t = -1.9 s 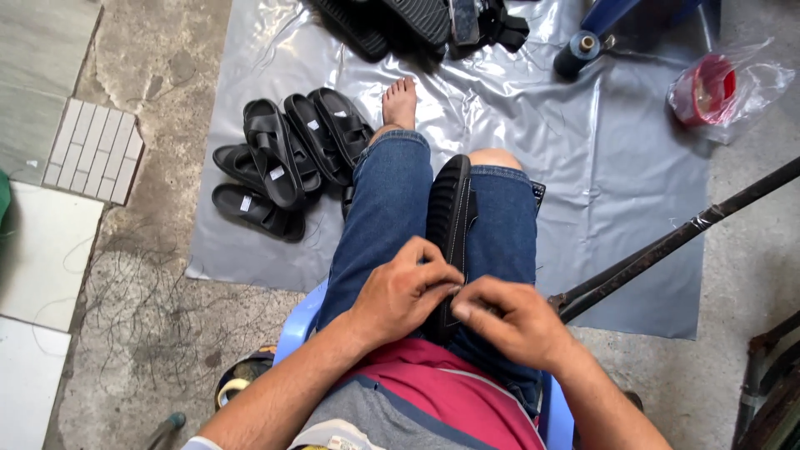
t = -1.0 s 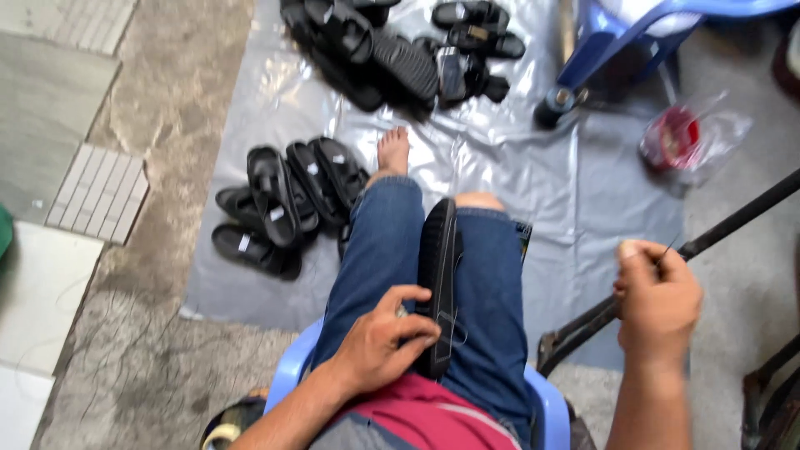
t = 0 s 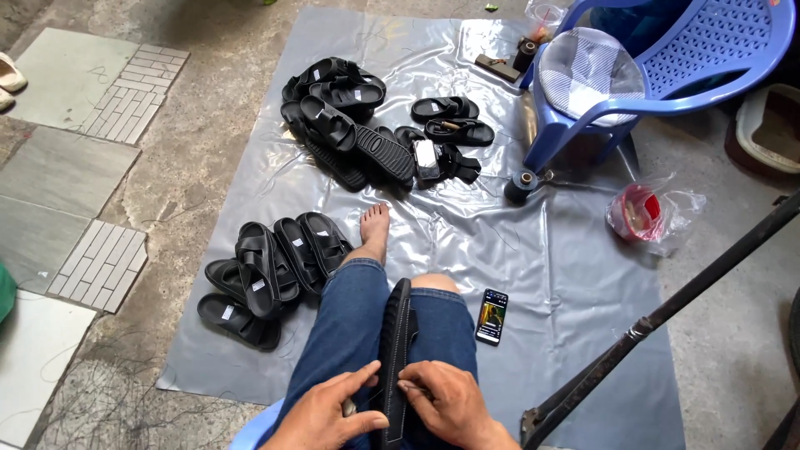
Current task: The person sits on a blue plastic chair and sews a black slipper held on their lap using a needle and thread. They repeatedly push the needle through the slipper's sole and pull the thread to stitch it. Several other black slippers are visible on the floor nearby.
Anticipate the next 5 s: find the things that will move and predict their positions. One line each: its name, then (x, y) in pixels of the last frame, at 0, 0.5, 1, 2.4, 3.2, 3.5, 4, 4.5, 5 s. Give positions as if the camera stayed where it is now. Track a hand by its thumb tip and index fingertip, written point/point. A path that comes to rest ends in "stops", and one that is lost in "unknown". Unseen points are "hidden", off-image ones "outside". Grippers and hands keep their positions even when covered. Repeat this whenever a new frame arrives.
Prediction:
sewing needle awl: (412, 387) (411, 388) hidden (392, 387) (392, 388) (396, 385) (378, 382) (381, 380) (435, 370)
thin sewing thread: (393, 399) (387, 395) (381, 391) (379, 394) (379, 394) (379, 394) (365, 405) (381, 385) (417, 381)
left hand: (383, 420)/(378, 362) (373, 403)/(390, 369) (278, 340)/(274, 324) (374, 414)/(376, 343) (377, 412)/(379, 344) (383, 414)/(386, 346) (331, 418)/(334, 418) (371, 398)/(376, 376) (370, 399)/(391, 361)
right hand: (405, 384)/(405, 380) (401, 384)/(403, 380) (447, 412)/(434, 389) (422, 402)/(392, 385) (411, 397)/(396, 388) (411, 396)/(405, 386) (399, 395)/(385, 389) (400, 392)/(387, 385) (463, 399)/(439, 369)

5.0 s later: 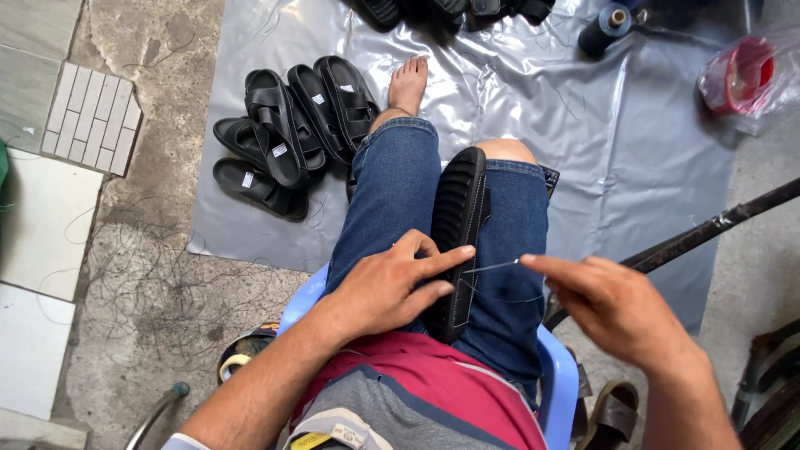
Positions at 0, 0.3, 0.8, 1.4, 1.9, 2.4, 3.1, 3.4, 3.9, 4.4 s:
sewing needle awl: (520, 260) (506, 280) (481, 298) (481, 283) (714, 246) (485, 268) (497, 286) (475, 275) (466, 269) (469, 267)
thin sewing thread: (489, 267) (489, 279) (473, 289) (471, 286) (480, 288) (467, 270) (456, 275) (419, 271) (446, 274) hidden
left hand: (446, 289)/(471, 249) (477, 288)/(481, 259) (469, 298)/(475, 256) (459, 304)/(465, 294) (434, 318)/(446, 314) (419, 337)/(438, 353) (415, 288)/(439, 259) (353, 225)/(350, 201) (449, 292)/(452, 228) (458, 288)/(461, 227)
right hand: (553, 292)/(527, 260) (537, 308)/(514, 274) (480, 312)/(495, 329) (482, 297)/(482, 290) (705, 240)/(720, 224) (474, 262)/(472, 256) (480, 284)/(478, 277) (508, 297)/(479, 271) (503, 286)/(470, 266) (501, 292)/(470, 269)

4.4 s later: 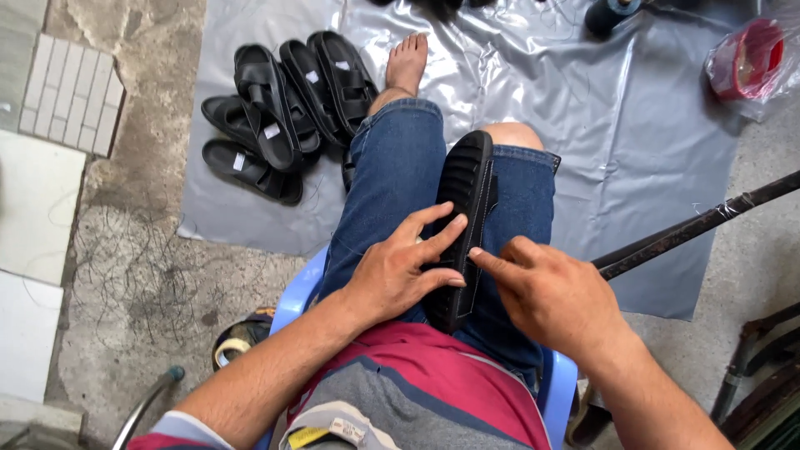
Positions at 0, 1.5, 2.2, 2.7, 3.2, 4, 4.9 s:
sewing needle awl: (471, 256) (458, 251) (510, 248) (517, 266) (482, 260) hidden (493, 249)
thin sewing thread: hidden (443, 251) (496, 266) (478, 271) (476, 268) (484, 265) (470, 240)
left hand: (461, 278)/(464, 214) (439, 261)/(430, 238) (477, 291)/(483, 229) (471, 286)/(476, 231) (462, 286)/(467, 282) (428, 269)/(443, 235) (449, 277)/(456, 237)
right hand: (504, 282)/(472, 258) (485, 274)/(470, 247) (542, 281)/(520, 244) (493, 263)/(492, 270) (484, 275)/(488, 270) (531, 269)/(536, 232) (481, 241)/(482, 235)

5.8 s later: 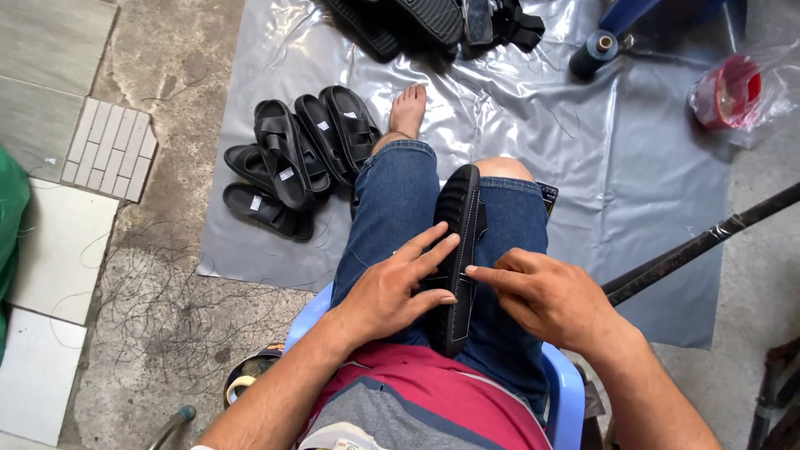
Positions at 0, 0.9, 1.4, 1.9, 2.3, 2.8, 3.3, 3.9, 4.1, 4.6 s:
sewing needle awl: (465, 274) (467, 272) (468, 266) (471, 275) (474, 277) (467, 274) (521, 264) (493, 296) (483, 308) (512, 302)
thin sewing thread: (444, 276) hidden hidden (443, 288) (465, 275) (455, 275) (491, 278) (476, 285) (472, 288) (475, 301)
left hand: (451, 297)/(457, 234) (459, 297)/(458, 237) (464, 293)/(463, 233) (410, 296)/(409, 300) (457, 282)/(463, 272) (447, 289)/(452, 268) (444, 282)/(472, 238) (449, 300)/(476, 257) (456, 296)/(467, 290) (458, 308)/(465, 302)
right hand: (501, 290)/(473, 272) (492, 290)/(470, 271) (481, 276)/(472, 270) (493, 293)/(479, 276) (491, 299)/(484, 278) (491, 297)/(477, 266) (554, 302)/(537, 249) (459, 316)/(458, 312) (464, 314)/(473, 314) (486, 308)/(489, 312)

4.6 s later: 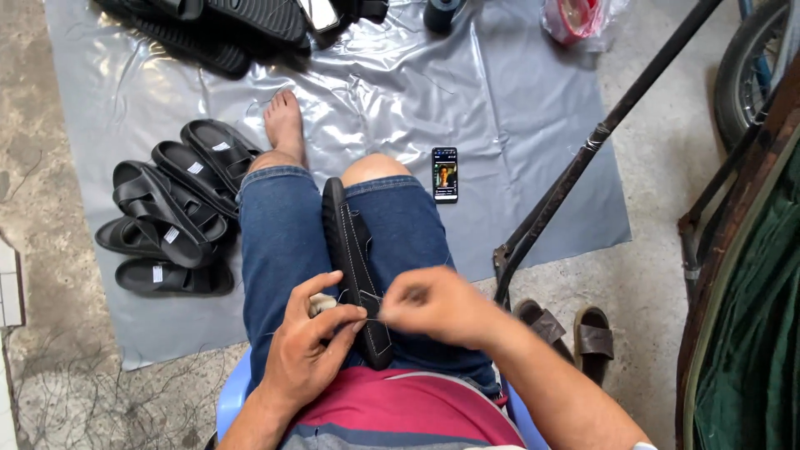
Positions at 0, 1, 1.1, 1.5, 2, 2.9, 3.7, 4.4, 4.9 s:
black slipper with white stitching: (354, 271) (346, 266) (342, 269) (340, 269) (335, 274) (338, 275) (329, 274) (353, 271) (352, 270)
sewing needle awl: (406, 297) (375, 276) (373, 276) (374, 282) (365, 275) (351, 285) (360, 280) (349, 284) (341, 286)
thin sewing thread: (372, 310) (353, 289) (351, 287) (344, 279) (322, 305) (322, 305) (322, 305) (345, 303) (353, 296)
left hand: (357, 324)/(361, 316) (248, 374)/(274, 382) (304, 334)/(315, 296) (326, 308)/(332, 275) (215, 297)/(202, 274) (342, 317)/(321, 260) (350, 310)/(324, 246) (320, 331)/(326, 329) (328, 301)/(336, 292)
right hand: (382, 314)/(387, 316) (363, 279)/(361, 271) (358, 282)/(356, 271) (352, 277)/(351, 274) (388, 299)/(367, 270) (393, 289)/(350, 280) (383, 284)/(363, 280) (387, 297)/(352, 287) (383, 298)/(344, 281)

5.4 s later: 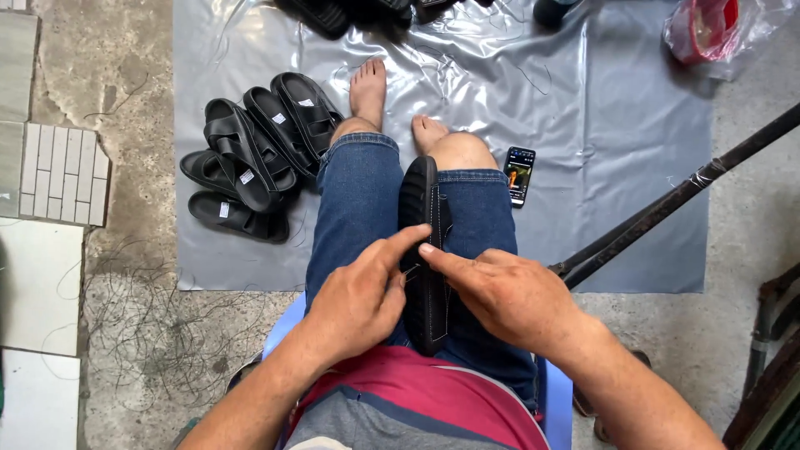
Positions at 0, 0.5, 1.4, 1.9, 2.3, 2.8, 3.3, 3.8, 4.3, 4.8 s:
sewing needle awl: (419, 260) (477, 269) (448, 278) (533, 269) (454, 270) (448, 267) (457, 276) (434, 262) stops
thin sewing thread: (439, 274) (456, 268) (441, 278) (448, 292) (437, 283) (419, 264) (429, 264) (373, 267) (373, 267) hidden
left hand: (400, 276)/(425, 224) (435, 297)/(434, 241) (418, 292)/(431, 283) (412, 297)/(423, 294) (394, 278)/(405, 249) (358, 388)/(380, 396) (399, 282)/(415, 257) (309, 239)/(294, 217) (417, 287)/(412, 223) (422, 285)/(410, 214)
right hand: (460, 283)/(426, 249) (499, 289)/(484, 232) (453, 283)/(461, 280) (502, 280)/(500, 271) (452, 270)/(449, 265) (434, 258)/(436, 249) (446, 260)/(436, 261) (463, 275)/(438, 256) (469, 274)/(434, 257) (472, 276)/(434, 256)

